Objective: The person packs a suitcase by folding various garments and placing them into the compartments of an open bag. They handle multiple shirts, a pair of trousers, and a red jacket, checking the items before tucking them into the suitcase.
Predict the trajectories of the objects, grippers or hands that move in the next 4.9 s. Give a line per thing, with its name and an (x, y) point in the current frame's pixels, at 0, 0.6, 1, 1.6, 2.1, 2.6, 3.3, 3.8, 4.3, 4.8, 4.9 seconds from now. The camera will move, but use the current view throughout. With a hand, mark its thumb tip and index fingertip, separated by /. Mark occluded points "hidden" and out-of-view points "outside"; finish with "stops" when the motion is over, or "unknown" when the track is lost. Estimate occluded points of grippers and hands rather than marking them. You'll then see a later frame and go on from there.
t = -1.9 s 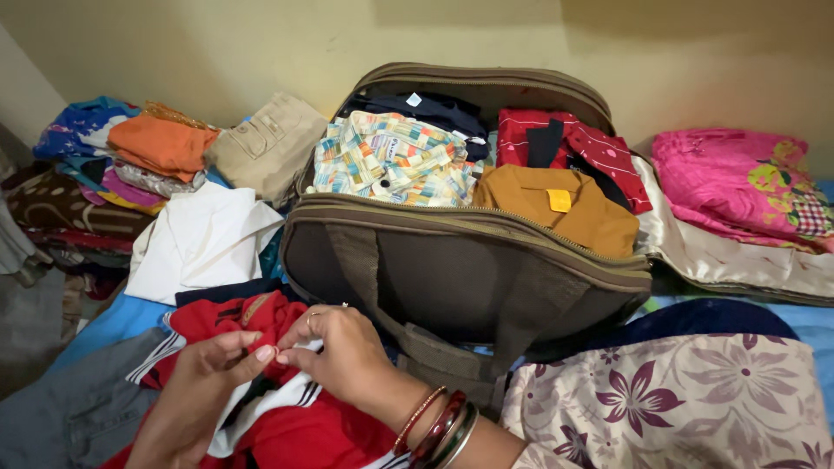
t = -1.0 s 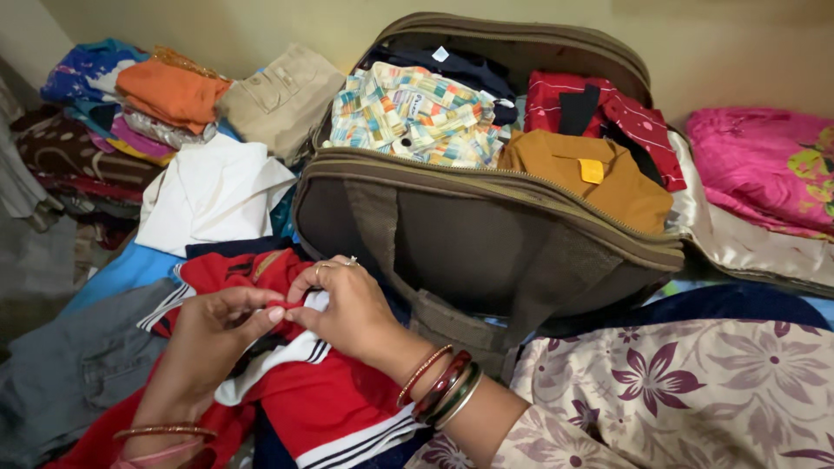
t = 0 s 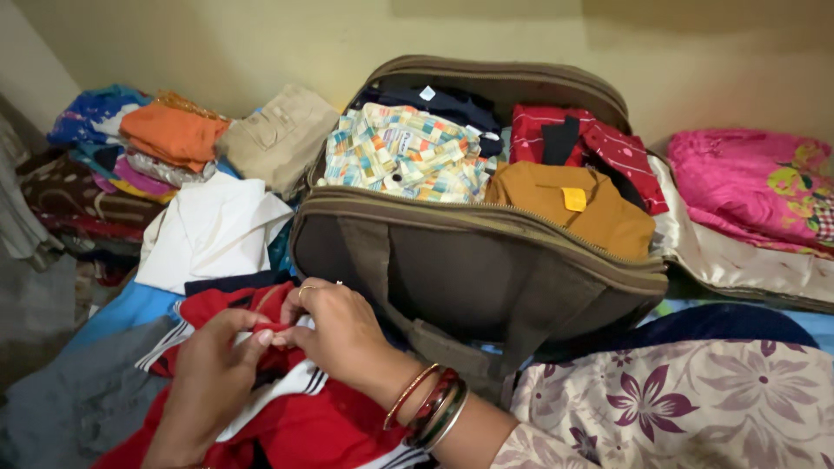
red polo shirt with white striped collar: (271, 404) (274, 373) (281, 383) (279, 384) (280, 385) (281, 376) (278, 346) (292, 345) (289, 341) (188, 248) (191, 199)
left hand: (266, 332)/(262, 325) (260, 307)/(256, 300) (266, 306)/(274, 295) (269, 310)/(276, 294) (275, 316)/(272, 301) (233, 316)/(225, 303) (234, 194)/(229, 169) (252, 283)/(237, 242) (201, 241)/(202, 241) outside outside
right hand: (285, 336)/(293, 321) (275, 306)/(285, 298) (289, 294)/(290, 287) (298, 305)/(292, 296) (294, 310)/(289, 301) (319, 302)/(316, 274) (327, 327)/(341, 265) (355, 283)/(368, 278) (350, 279)/(364, 274) (319, 183)/(321, 207) (342, 121)/(321, 163)

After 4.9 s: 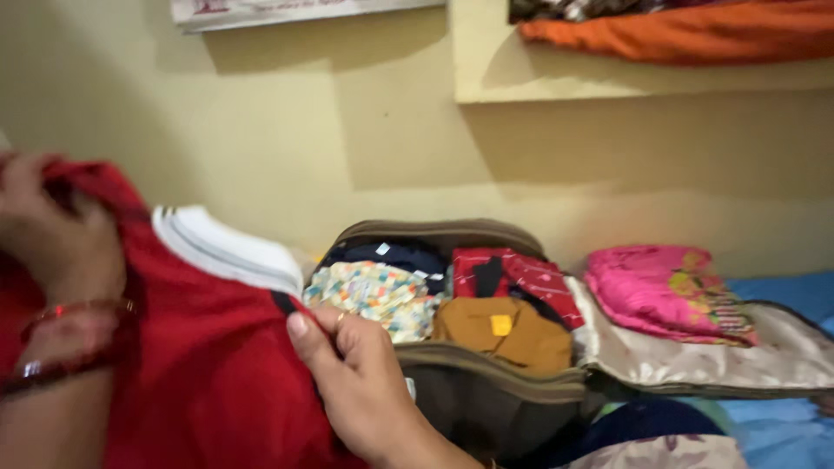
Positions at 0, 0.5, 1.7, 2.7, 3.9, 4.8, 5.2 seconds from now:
red polo shirt with white striped collar: (195, 371) (467, 314) (432, 322) (441, 334) (430, 329) (437, 315) (434, 319)
left hand: (76, 208)/(64, 177) (476, 161)/(478, 133) (255, 354)/(253, 346) (215, 402)/(231, 402) (187, 409)/(180, 401) (228, 402)/(232, 396) (194, 398)/(192, 391)
right hand: (301, 316)/(290, 339) (571, 302)/(555, 292) (346, 415)/(337, 343) (272, 423)/(277, 368) (302, 361)/(316, 349) (306, 345)/(316, 340) (308, 315)/(314, 315)

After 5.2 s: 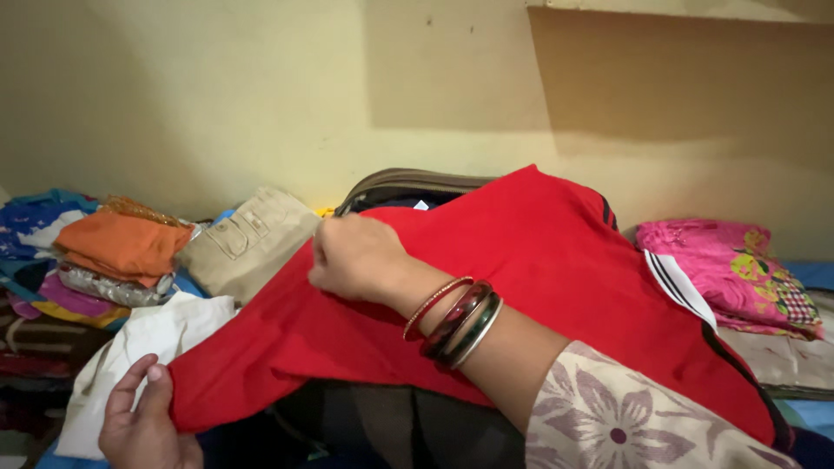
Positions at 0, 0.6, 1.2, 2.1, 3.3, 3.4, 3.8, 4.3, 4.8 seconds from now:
red polo shirt with white striped collar: (476, 287) (471, 284) (455, 280) (470, 284) (455, 264) (449, 266) (468, 252) (488, 259) (467, 266)
left hand: (160, 366)/(157, 356) (233, 393)/(206, 345) (160, 300)/(120, 286) (154, 301)/(121, 300) (167, 310)/(149, 307) (174, 323)/(164, 317) (114, 328)/(129, 313) (58, 218)/(57, 203) (60, 240)/(55, 219)
right hand: (324, 272)/(330, 272) (332, 266)/(334, 270) (383, 310)/(402, 298) (469, 349)/(470, 343) (441, 317)/(459, 303) (439, 350)/(459, 329) (477, 278)/(480, 279) (519, 290)/(499, 265) (482, 384)/(505, 352)

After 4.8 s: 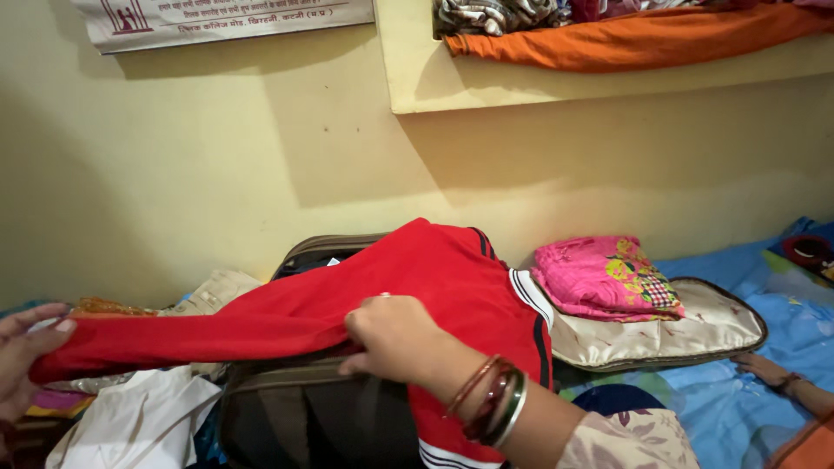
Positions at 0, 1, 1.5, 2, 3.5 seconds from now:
red polo shirt with white striped collar: (365, 297) (358, 294) (322, 268) (315, 208) (356, 244)
left hand: (66, 324)/(61, 310) (110, 391)/(117, 383) (156, 269)/(157, 271) (144, 143)/(146, 152) (173, 277)/(176, 269)
right hand: (355, 365)/(370, 343) (418, 299)/(414, 298) (462, 227)/(453, 214) (471, 90)/(473, 84) (450, 243)/(437, 235)

